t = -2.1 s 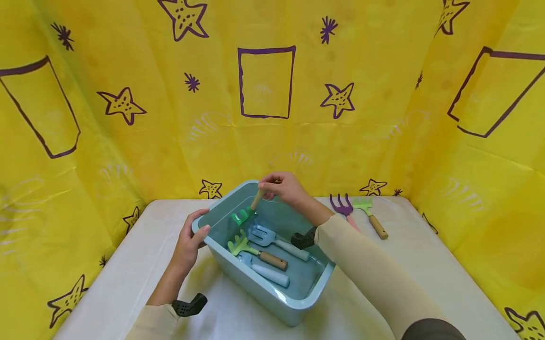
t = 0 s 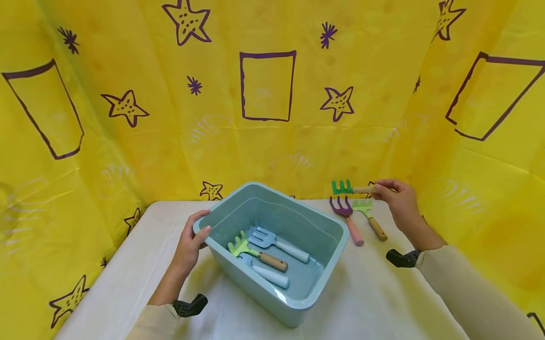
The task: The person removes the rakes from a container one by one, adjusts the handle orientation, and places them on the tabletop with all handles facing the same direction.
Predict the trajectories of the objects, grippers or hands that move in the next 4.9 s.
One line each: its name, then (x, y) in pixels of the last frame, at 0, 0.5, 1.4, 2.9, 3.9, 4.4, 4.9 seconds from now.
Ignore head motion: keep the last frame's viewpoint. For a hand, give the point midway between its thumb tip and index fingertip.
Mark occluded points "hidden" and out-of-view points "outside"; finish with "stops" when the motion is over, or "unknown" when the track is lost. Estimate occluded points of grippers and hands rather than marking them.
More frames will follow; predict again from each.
dark green rake with pale wooden handle: (356, 190) (373, 201) (391, 216) (388, 222) stops
right hand: (374, 185) (389, 200) (404, 218) (404, 222) (365, 176) (326, 166) (294, 164)

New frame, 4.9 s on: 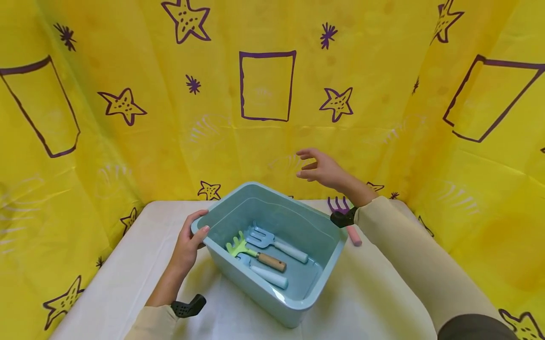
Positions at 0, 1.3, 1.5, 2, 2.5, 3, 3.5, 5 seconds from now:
light blue fork-shaped rake: (277, 244) (277, 244) (277, 244) (277, 244) (277, 244) (275, 251) (275, 251) (265, 234)
right hand: (294, 164) (244, 203) (248, 212) (256, 233) (258, 245) (257, 248) (261, 258) (259, 241)

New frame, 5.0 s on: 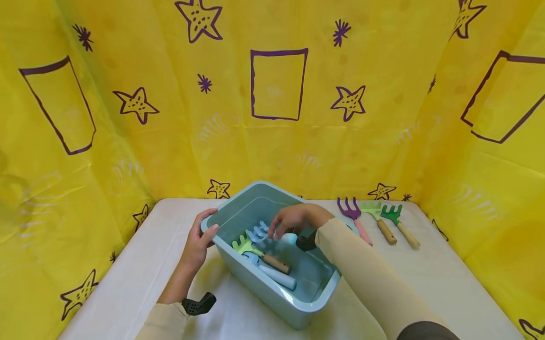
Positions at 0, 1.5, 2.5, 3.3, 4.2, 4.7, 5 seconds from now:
light blue fork-shaped rake: (274, 233) (322, 187) (381, 205) (418, 231) (442, 250) (443, 250) (441, 245)
right hand: (268, 240) (321, 196) (377, 214) (415, 237) (453, 263) (458, 279) (455, 271)

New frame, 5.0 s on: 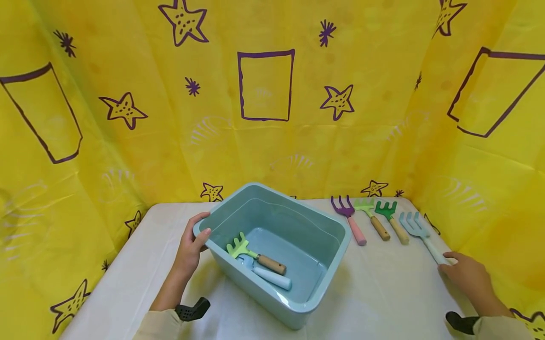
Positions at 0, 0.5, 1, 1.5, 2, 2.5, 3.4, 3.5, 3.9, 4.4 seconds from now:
light blue fork-shaped rake: (427, 241) (426, 235) (404, 232) stops
right hand: (445, 264) (446, 254) (420, 226) (371, 196) (327, 185) (276, 198) (247, 242) (248, 247) (254, 265) (261, 263)

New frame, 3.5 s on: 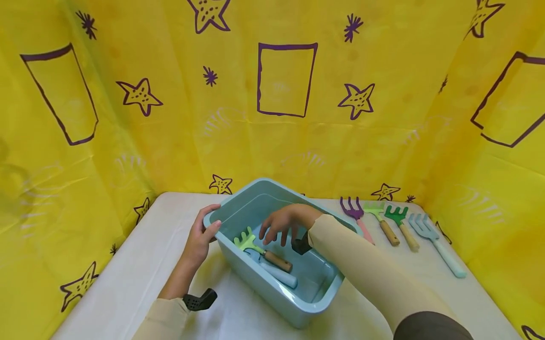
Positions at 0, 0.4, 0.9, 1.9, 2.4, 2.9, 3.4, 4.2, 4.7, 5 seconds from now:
lime green rake with brown wooden handle: (263, 252) (263, 252) (267, 246) (273, 239) (274, 221) (288, 200) (315, 189) (356, 208) (364, 228) (372, 246)
right hand: (258, 243) (263, 261) (270, 259) (275, 244) (282, 229) (300, 211) (327, 201) (366, 221) (375, 245) (382, 261)

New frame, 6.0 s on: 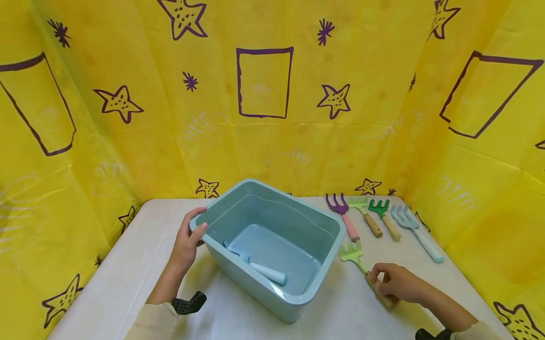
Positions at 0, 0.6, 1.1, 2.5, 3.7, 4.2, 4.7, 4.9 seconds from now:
right hand: (375, 291) (363, 289) (360, 287) (361, 223) (279, 194) (251, 205) (244, 230) (242, 239)

